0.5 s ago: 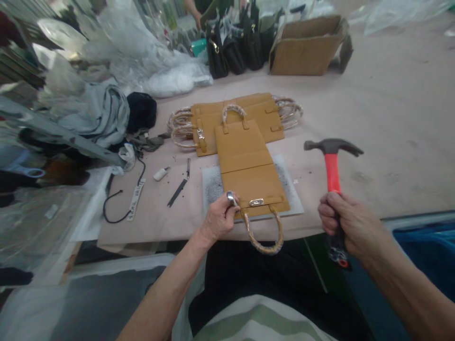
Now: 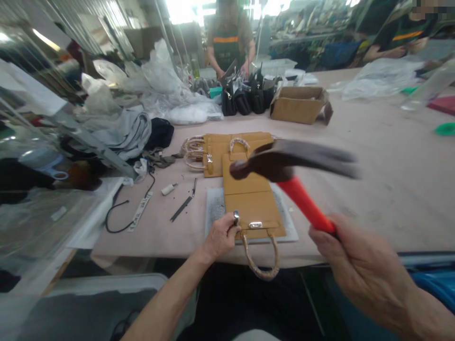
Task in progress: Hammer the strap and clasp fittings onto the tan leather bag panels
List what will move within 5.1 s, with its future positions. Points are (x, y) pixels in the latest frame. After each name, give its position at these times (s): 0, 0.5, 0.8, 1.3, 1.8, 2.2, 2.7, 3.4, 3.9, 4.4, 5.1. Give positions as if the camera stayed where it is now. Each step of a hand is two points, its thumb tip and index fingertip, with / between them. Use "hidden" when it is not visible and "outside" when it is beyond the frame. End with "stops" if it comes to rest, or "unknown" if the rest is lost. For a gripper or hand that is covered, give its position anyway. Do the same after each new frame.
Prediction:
red and black claw hammer: (311, 210) (317, 216) (319, 218) (312, 219) stops
tan leather bag panel with handles: (248, 192) (248, 192) (248, 192) (248, 192) (248, 192) (249, 194) (248, 193) (236, 191) (236, 189) stops
two-pronged metal punch with white tape: (236, 217) (237, 222) (237, 219) (231, 222) (232, 228) (219, 210) (234, 212) (236, 203) (237, 201) (234, 199) (241, 201)
left hand: (236, 227)/(240, 225) (236, 227)/(240, 226) (236, 227)/(240, 226) (236, 228)/(239, 225) (236, 227)/(238, 225) (233, 218)/(232, 215) (246, 218)/(246, 217) (248, 210)/(249, 210) (249, 210)/(250, 210) (247, 207)/(248, 207) (252, 211)/(253, 210)

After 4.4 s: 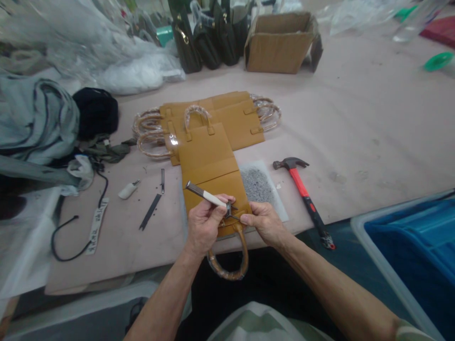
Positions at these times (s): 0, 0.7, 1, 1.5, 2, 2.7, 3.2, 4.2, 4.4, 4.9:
red and black claw hammer: (303, 191) (303, 191) (303, 191) (303, 191) (303, 191) (304, 194) (377, 174) (319, 200) stops
two-pronged metal punch with white tape: (208, 196) (220, 196) (222, 197) (226, 203) (234, 206) (239, 209) (241, 206) hidden hidden hidden
left hand: (226, 205)/(228, 202) (234, 205)/(236, 203) (235, 206)/(237, 204) (235, 212)/(239, 209) (240, 215)/(244, 212) (243, 218)/(246, 216) (244, 219)/(247, 217) unknown
right hand: (239, 218)/(239, 217) (244, 228)/(234, 205) (246, 227)/(244, 187) (247, 227)/(242, 189) (254, 227)/(247, 200) (306, 205)/(310, 201) (369, 202)/(348, 208) unknown

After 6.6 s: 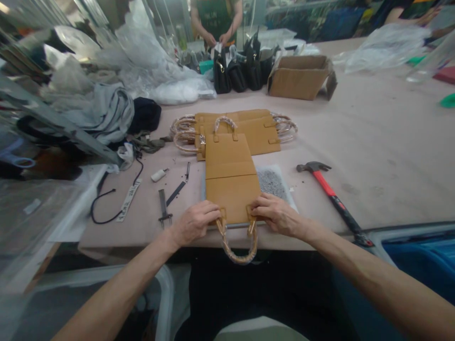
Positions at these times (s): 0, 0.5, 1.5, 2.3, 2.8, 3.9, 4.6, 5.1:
flat dark metal chisel punch: (175, 193) (175, 193) (175, 193) (175, 182) (227, 201) (228, 205) (226, 207) (230, 205)
left hand: (213, 216)/(222, 220) (212, 225)/(225, 221) (198, 203)/(204, 195) (182, 187)/(179, 186) (231, 206)/(232, 202) (233, 209)/(237, 205) (232, 211)/(234, 205) (235, 208)/(238, 205)
right hand: (259, 214)/(252, 218) (261, 216)/(251, 222) (257, 223)/(252, 203) stops

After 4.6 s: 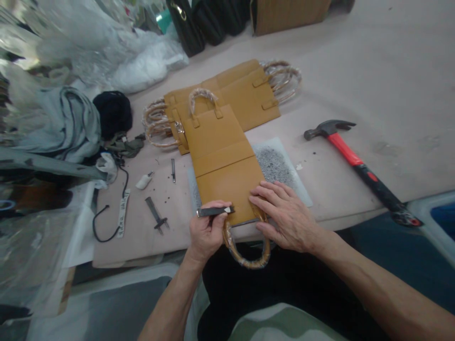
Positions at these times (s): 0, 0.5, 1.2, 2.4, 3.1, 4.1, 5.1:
red and black claw hammer: (353, 161) (353, 161) (353, 160) hidden (265, 174) stops
flat dark metal chisel punch: (214, 211) (218, 208) (223, 205) (229, 201) (223, 207) (224, 219) (229, 204)
left hand: (223, 213)/(224, 207) (226, 210)/(229, 206) (226, 210)/(232, 206) (231, 211)/(234, 207) (232, 211)/(233, 208) (230, 216)/(233, 211) (237, 206)/(239, 203)
right hand: (257, 224)/(249, 201) (256, 224)/(249, 200) (345, 175)/(358, 164) unknown

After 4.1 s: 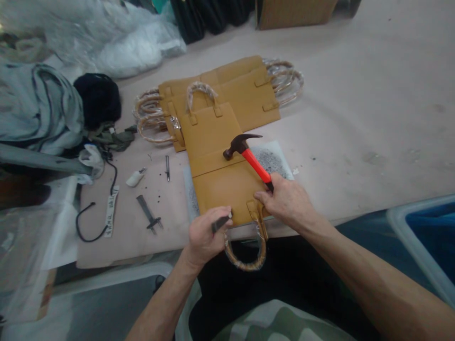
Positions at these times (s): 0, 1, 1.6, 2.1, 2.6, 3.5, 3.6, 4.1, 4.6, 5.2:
red and black claw hammer: (264, 176) (264, 177) (316, 179) (377, 235) (301, 199) (265, 182) (263, 179) (268, 182) (265, 181) (264, 182)
flat dark metal chisel punch: (221, 223) (229, 208) (231, 209) (233, 209) (232, 210) (167, 186) (163, 179) (168, 202) stops
thin metal hole punch: (168, 168) (168, 168) (168, 168) (168, 168) (168, 168) (168, 168) (168, 168) (169, 161) (182, 178) (221, 204)
left hand: (228, 220)/(231, 215) (235, 210)/(238, 207) (236, 212)/(239, 209) (237, 212)/(240, 213) (237, 211)/(240, 212) (178, 182)/(179, 182) (173, 188)/(174, 190) (172, 163)/(167, 167) (187, 173)/(181, 168) (222, 201)/(222, 202)
right hand: (259, 192)/(267, 186) (258, 192)/(267, 186) (304, 189)/(307, 204) (343, 260)/(350, 269) unknown

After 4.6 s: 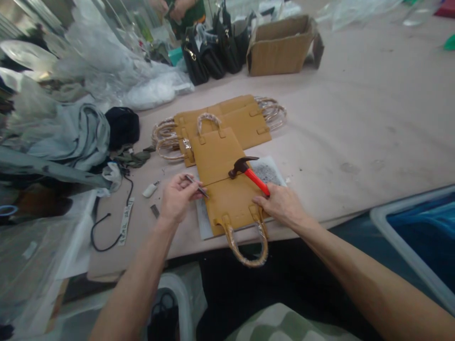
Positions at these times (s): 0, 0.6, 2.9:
thin metal hole punch: (196, 186) (228, 207) (238, 210)
left hand: (200, 181)/(194, 178) (229, 204)/(229, 205) (241, 212)/(245, 211)

